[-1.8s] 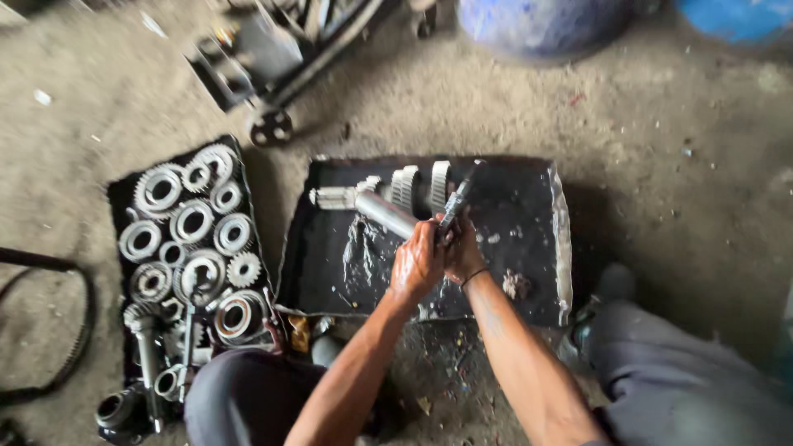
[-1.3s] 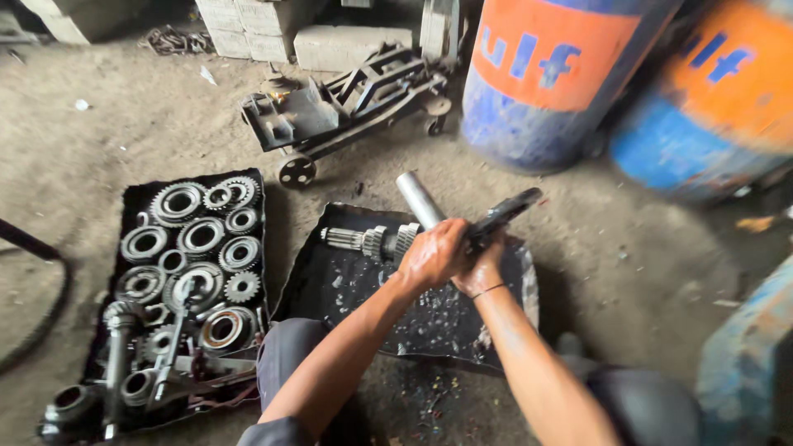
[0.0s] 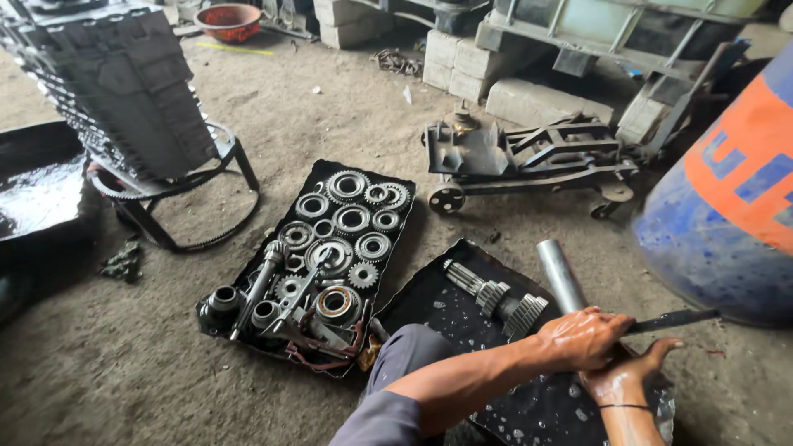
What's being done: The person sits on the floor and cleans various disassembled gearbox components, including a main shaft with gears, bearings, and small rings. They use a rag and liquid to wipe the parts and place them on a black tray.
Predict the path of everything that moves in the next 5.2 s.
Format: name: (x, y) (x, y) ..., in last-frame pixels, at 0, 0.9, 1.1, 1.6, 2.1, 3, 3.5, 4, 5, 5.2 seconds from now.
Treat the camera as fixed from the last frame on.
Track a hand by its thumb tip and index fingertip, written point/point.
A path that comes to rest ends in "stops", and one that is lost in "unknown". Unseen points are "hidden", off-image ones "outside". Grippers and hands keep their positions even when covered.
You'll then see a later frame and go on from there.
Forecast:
metal cover plate with tube: (589, 316) (596, 296) (589, 302) (596, 324) (599, 327) (594, 336) (598, 340) (615, 337) (634, 345) (645, 341)
left hand: (610, 355)/(628, 323) (588, 278)/(588, 242) (579, 277)/(539, 231) (600, 290)/(563, 285) (600, 312)/(569, 300) (606, 321)/(570, 308) (606, 323)/(574, 307) (633, 320)/(598, 308) (649, 319)/(619, 312) (643, 314)/(623, 308)
right hand: (684, 342)/(607, 311) (688, 312)/(628, 273) (683, 317)/(628, 277) (683, 320)/(626, 298) (666, 323)/(637, 316) (623, 339)/(601, 342) (615, 343)/(603, 336) (632, 353)/(619, 340) (665, 353)/(660, 349) (676, 350)/(672, 339)

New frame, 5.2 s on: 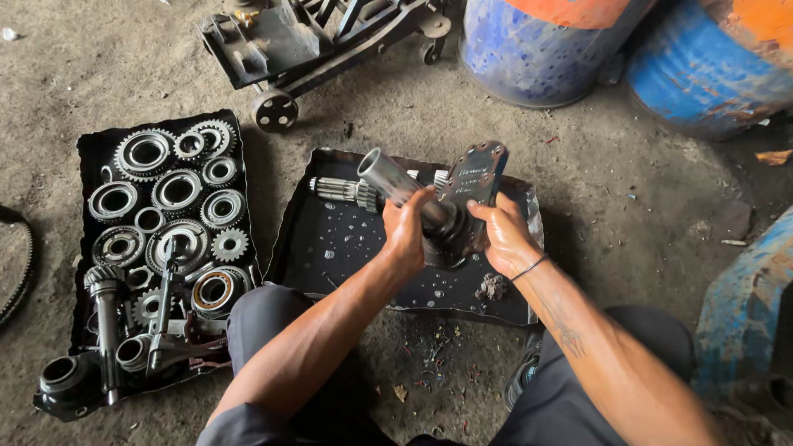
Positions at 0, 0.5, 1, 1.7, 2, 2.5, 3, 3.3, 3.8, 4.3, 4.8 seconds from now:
metal cover plate with tube: (446, 211) (458, 203) (473, 205) (471, 205) (471, 193) (466, 190) (464, 225) (506, 243) (543, 233) (485, 209) (235, 120)
left hand: (431, 189)/(418, 190) (434, 218)/(424, 193) (382, 206)/(366, 188) (432, 226)/(431, 210) (429, 228)/(427, 192) (425, 231)/(423, 192) (439, 247)/(441, 213) (491, 248)/(470, 223) (547, 228)/(517, 224) (495, 184)/(476, 181) (248, 77)/(233, 79)
right hand: (470, 204)/(465, 195) (480, 199)/(480, 189) (493, 196)/(496, 186) (488, 211)/(495, 180) (482, 205)/(493, 173) (478, 204)/(489, 178) (490, 228)/(497, 205) (539, 251)/(524, 242) (568, 249)/(555, 251) (551, 214)/(547, 212) (570, 208)/(563, 213)

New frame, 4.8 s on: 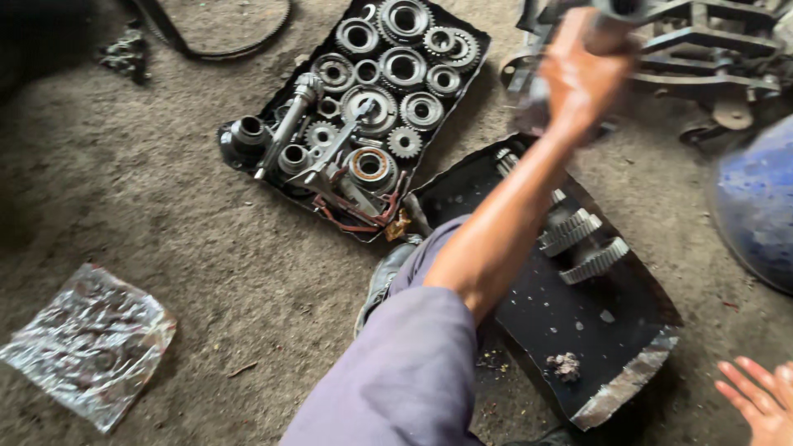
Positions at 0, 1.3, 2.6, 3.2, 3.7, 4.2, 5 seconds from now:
metal cover plate with tube: (582, 68) (334, 161) (314, 152) stops
main shaft with gears: (564, 223) (564, 223) (564, 223) (564, 223) (564, 223) (580, 170) (569, 181)
small crumpled rag: (564, 367) (564, 367) (564, 367) (564, 367) (564, 367) (564, 367) (586, 284)
left hand: (634, 37)/(609, 29) (339, 135)/(314, 122) (490, 90)/(487, 68) (510, 167)/(516, 139) (490, 170)/(494, 156) (566, 140)/(567, 129) (547, 152)/(554, 135)
right hand: (776, 364)/(757, 360) (677, 326)/(693, 316) (731, 247)/(723, 238) (728, 266)/(730, 269) (617, 240)/(624, 242) (654, 181)/(659, 178) (587, 278)/(600, 273)

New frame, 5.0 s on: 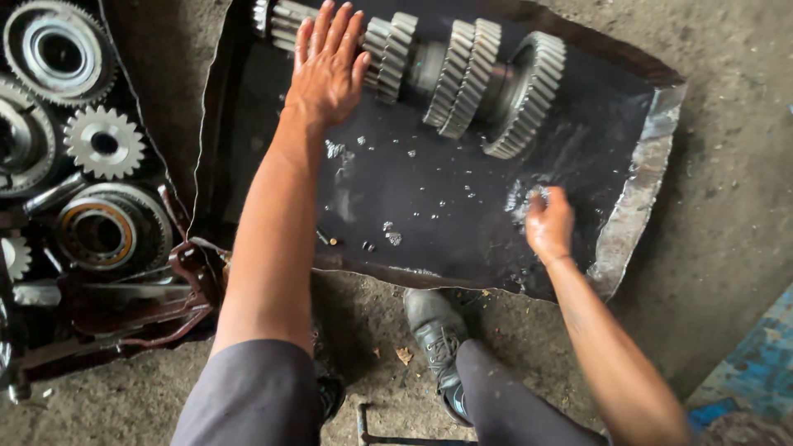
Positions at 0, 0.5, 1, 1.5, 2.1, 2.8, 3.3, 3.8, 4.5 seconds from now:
main shaft with gears: (428, 69) (391, 71) (390, 79) (380, 79) (379, 76) (359, 54) (355, 77) (377, 71) (358, 68)
small crumpled rag: (528, 201) (366, 60) (439, 153) (469, 211) (378, 106) (217, 2) (316, 29) (332, 92) (287, 127)
left hand: (364, 56)/(355, 13) (355, 60)/(344, 18) (359, 66)/(349, 25) (356, 74)/(348, 36) (360, 71)/(352, 33) (353, 74)/(343, 35) (359, 72)/(350, 33) stops
right hand: (528, 203)/(541, 185) (484, 30)/(495, 30) (462, 182)/(458, 154) (511, 207)/(510, 193) (471, 129)/(468, 98) (387, 100)/(358, 48) (435, 43)/(438, 32) (402, 148)/(400, 111) (406, 112)/(414, 110)

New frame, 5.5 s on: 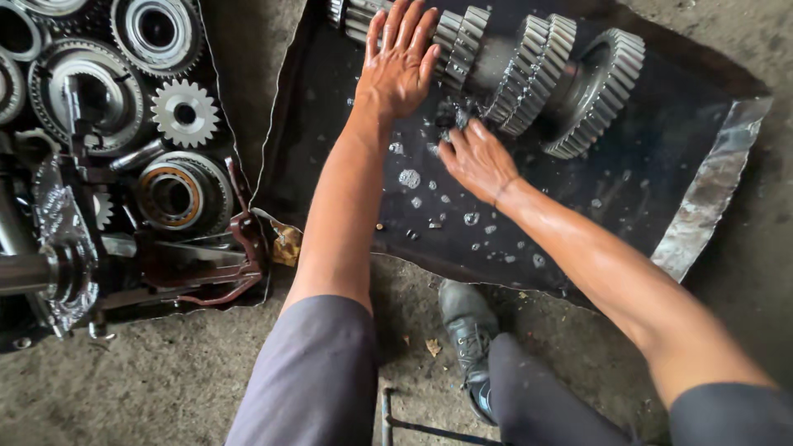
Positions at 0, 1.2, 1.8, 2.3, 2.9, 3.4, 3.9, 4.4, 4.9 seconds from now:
main shaft with gears: (493, 62) (476, 80) (476, 86) (475, 87) (493, 111) (461, 96) (433, 173) (465, 145) (491, 180)
small crumpled rag: (454, 119) (437, 68) (331, 26) (325, 40) (372, 75) (388, 58) (363, 163) (468, 82) (490, 115)
left hand: (436, 48)/(430, 9) (403, 155)/(407, 101) (382, 189)/(365, 150) (387, 195)/(373, 153) (389, 205)/(377, 161) (363, 202)/(349, 163) (343, 214)/(336, 193) (394, 189)/(381, 144) (394, 208)/(384, 163)
right hand: (456, 157)/(450, 142) (433, 117)/(434, 98) (386, 48)/(376, 37) (374, 47)/(364, 44) (394, 65)/(387, 31) (419, 52)/(430, 47) (376, 147)/(377, 131) (471, 73)/(479, 73) (484, 114)/(501, 116)

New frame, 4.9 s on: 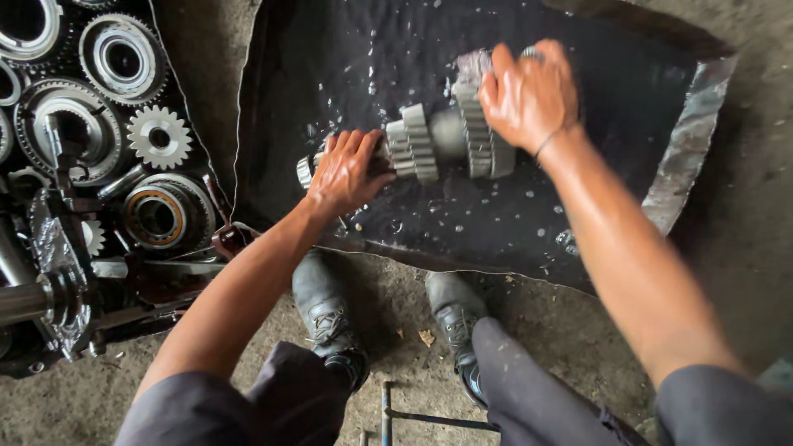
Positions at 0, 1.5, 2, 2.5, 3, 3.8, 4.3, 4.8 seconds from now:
main shaft with gears: (449, 136) (310, 149) hidden hidden hidden hidden hidden hidden
small crumpled rag: (475, 67) (450, 145) (327, 135) (24, 364) hidden hidden hidden hidden
left hand: (391, 180)/(380, 131) (397, 233)/(378, 167) (372, 216)/(347, 157) (171, 327)/(147, 291) outside outside outside outside/(705, 131)
right hand: (487, 74)/(505, 77) (495, 180)/(493, 157) (450, 180)/(448, 158) (429, 238)/(432, 213) (498, 288)/(506, 257) unknown

